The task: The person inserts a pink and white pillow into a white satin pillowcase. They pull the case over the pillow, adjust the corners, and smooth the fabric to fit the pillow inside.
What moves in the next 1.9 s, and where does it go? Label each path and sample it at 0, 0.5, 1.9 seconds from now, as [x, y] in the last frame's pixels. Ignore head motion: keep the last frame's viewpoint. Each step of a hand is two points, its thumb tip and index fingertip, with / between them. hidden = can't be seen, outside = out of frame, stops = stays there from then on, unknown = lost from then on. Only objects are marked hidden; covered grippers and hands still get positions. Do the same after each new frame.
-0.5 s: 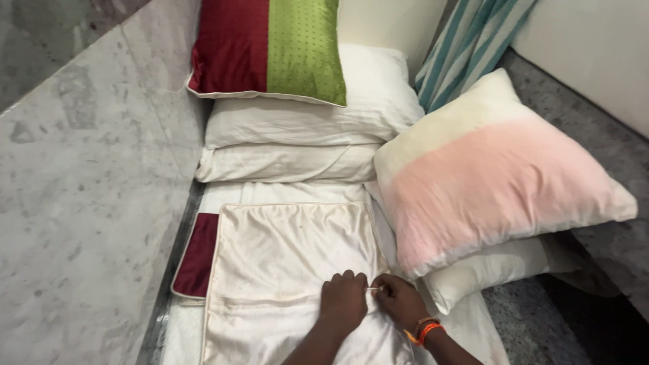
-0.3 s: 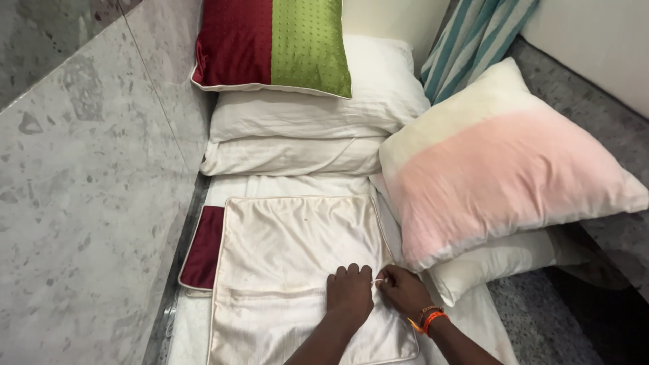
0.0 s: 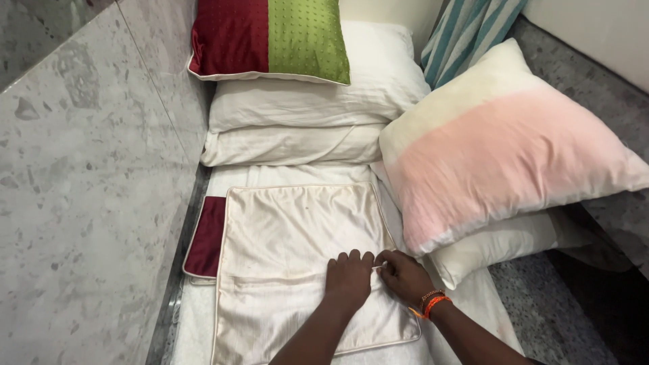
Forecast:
left hand: [365, 272]/[367, 265] [340, 267]/[344, 257] [318, 272]/[306, 261]
right hand: [378, 270]/[380, 267] [381, 261]/[385, 262] [382, 267]/[408, 243]

